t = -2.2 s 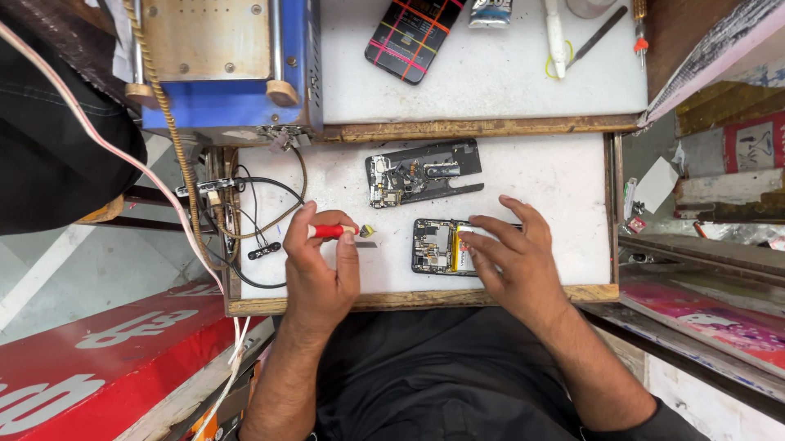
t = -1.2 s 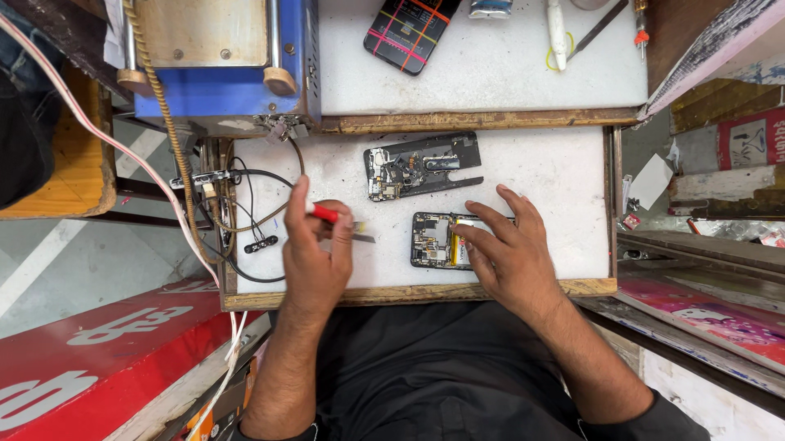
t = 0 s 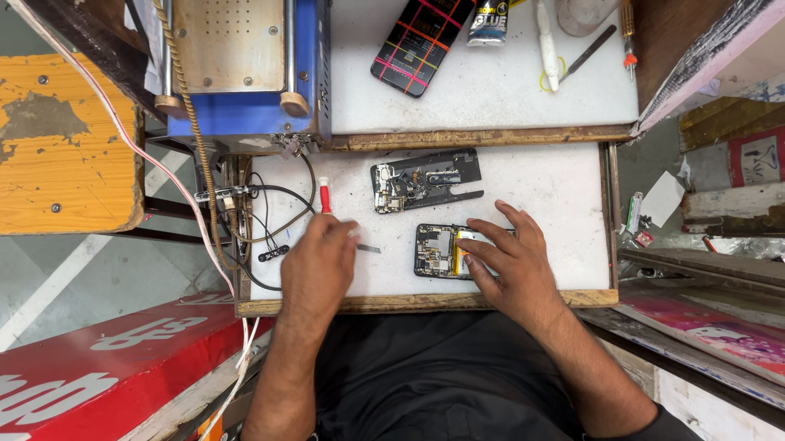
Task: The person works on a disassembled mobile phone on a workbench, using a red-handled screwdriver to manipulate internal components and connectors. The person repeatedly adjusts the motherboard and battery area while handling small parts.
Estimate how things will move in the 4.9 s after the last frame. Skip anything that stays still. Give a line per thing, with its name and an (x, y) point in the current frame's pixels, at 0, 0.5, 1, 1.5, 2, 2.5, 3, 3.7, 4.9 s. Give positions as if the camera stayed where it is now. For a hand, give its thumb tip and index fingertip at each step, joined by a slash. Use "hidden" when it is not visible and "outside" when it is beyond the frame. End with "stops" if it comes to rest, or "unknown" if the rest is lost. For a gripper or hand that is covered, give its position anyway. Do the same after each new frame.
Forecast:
red-handled screwdriver: (326, 206) (326, 206) (326, 206) (326, 206) (326, 206) (326, 206) (326, 206) (398, 243) hidden
thin metal blade: (367, 249) (395, 249) (424, 250) (426, 249) (428, 248) (430, 248) (332, 204) stops
left hand: (360, 241)/(352, 224) (403, 259)/(407, 244) (412, 258)/(416, 243) (417, 265)/(424, 249) (432, 256)/(419, 252) (424, 243)/(412, 241) (341, 222)/(308, 200) (411, 248)/(389, 219) (442, 248)/(431, 221)

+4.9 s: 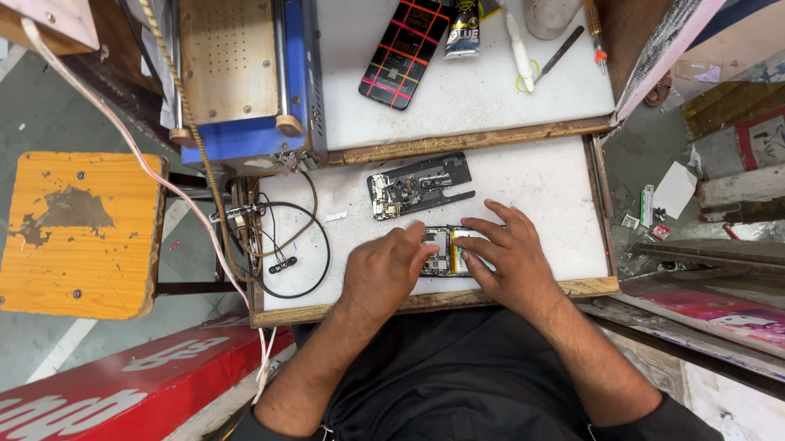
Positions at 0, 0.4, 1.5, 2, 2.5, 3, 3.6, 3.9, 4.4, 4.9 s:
red-handled screwdriver: hidden hidden hidden hidden (410, 247) (391, 247) hidden hidden hidden (373, 239)
left hand: (433, 250)/(419, 224) (422, 253)/(429, 227) (420, 259)/(432, 233) (416, 262)/(436, 242) (430, 249)/(409, 220) (415, 251)/(385, 225) (411, 259)/(431, 236) (421, 258)/(421, 230) (420, 251)/(416, 228) (391, 240)/(356, 214)
right hand: (469, 259)/(457, 242) (468, 256)/(457, 241) (468, 264)/(456, 247) (467, 261)/(457, 245) (466, 261)/(453, 245) (465, 262)/(455, 247) (518, 259)/(500, 249) (654, 202)/(639, 184) (661, 193)/(645, 170) (600, 194)/(589, 194)

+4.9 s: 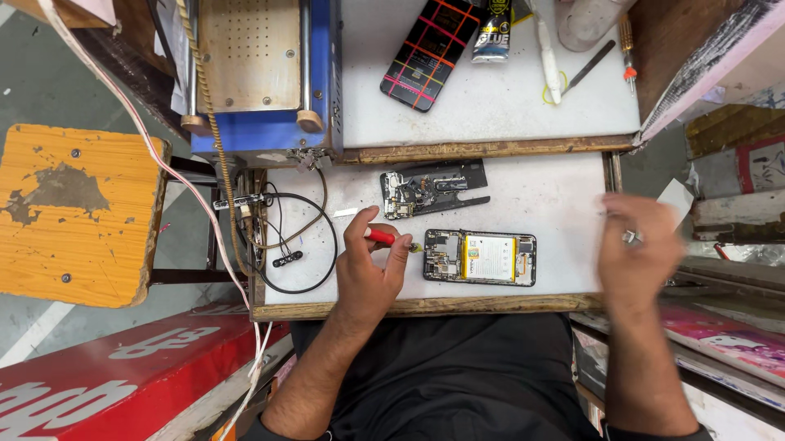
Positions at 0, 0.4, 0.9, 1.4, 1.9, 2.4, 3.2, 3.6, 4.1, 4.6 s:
left hand: (406, 241)/(373, 213) (403, 240)/(374, 214) (406, 244)/(378, 216) (415, 252)/(386, 231) (422, 261)/(418, 245) (426, 266)/(455, 246) (420, 262)/(429, 251) (436, 259)/(439, 248) (435, 259)/(421, 248) (431, 257)/(439, 237)
right hand: (618, 208)/(607, 208) (437, 263)/(430, 249) (450, 263)/(439, 251) (510, 238)/(506, 233) (521, 236)/(515, 226) stops

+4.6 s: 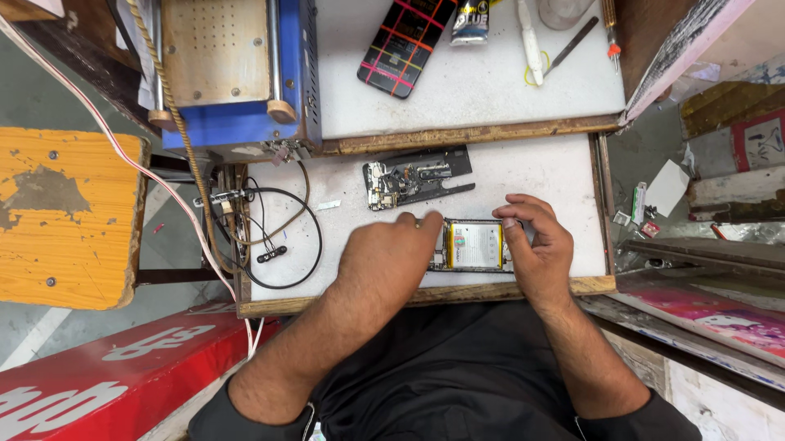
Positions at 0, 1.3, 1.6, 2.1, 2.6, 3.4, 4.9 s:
left hand: (415, 248)/(422, 226) (413, 249)/(433, 215) (419, 242)/(432, 217) (412, 251)/(424, 224) (394, 236)/(378, 231) (316, 256)/(311, 257) (408, 263)/(422, 237)
right hand: (505, 222)/(500, 214) (505, 220)/(499, 212) (502, 221)/(495, 215) (436, 259)/(431, 241) (424, 253)/(424, 241) (431, 254)/(423, 236) (438, 258)/(435, 242)

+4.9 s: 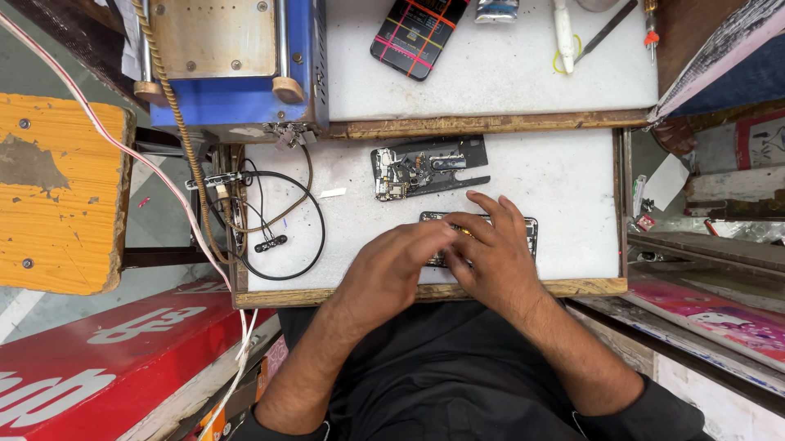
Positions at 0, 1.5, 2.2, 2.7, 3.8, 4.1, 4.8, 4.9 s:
red-handled screwdriver: hidden (375, 231) (300, 238) (299, 232) (330, 244) (301, 247) stops
opened phone with exposed battery: (478, 241) (475, 240) (468, 238) (463, 243) (483, 221) (473, 233) (473, 240) (473, 240)
left hand: (422, 259)/(442, 234) (401, 225)/(361, 205) (324, 228)/(282, 217) (322, 223)/(279, 207) (326, 196)/(328, 192) (428, 221)/(424, 212) (448, 214)/(444, 204) (448, 215)/(444, 205)
right hand: (449, 253)/(447, 236) (440, 249)/(435, 233) (434, 244)/(430, 231) (420, 232)/(426, 221) (471, 202)/(478, 186) (467, 216)/(462, 170) (466, 221)/(454, 180) (465, 222)/(454, 181)

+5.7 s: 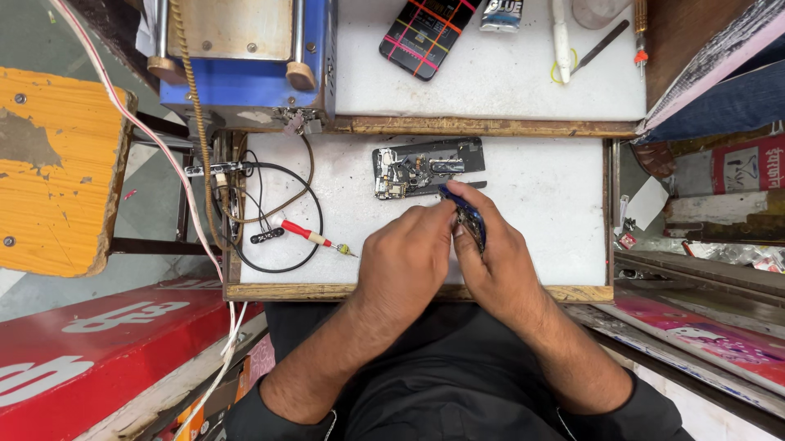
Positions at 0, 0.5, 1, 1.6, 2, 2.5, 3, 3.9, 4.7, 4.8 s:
opened phone with exposed battery: (465, 220) (461, 226) (460, 224) (456, 225) (461, 220) (458, 212) (453, 204) (457, 210) (465, 225) (485, 222)
left hand: (449, 222)/(446, 203) (439, 221)/(439, 204) (439, 219)/(432, 207) (439, 224)/(438, 216) (420, 217)/(412, 216) (440, 207)/(439, 195) (437, 196)/(437, 191) (442, 202)/(441, 194) (448, 220)/(448, 219) (443, 220)/(440, 214)
right hand: (460, 231)/(454, 184) (452, 234)/(447, 189) (453, 233)/(448, 188) (451, 235)/(444, 188) (453, 226)/(447, 184) (452, 224)/(447, 178) (449, 217)/(446, 167) (452, 237)/(448, 164) (453, 279)/(474, 167) (471, 274)/(484, 162)

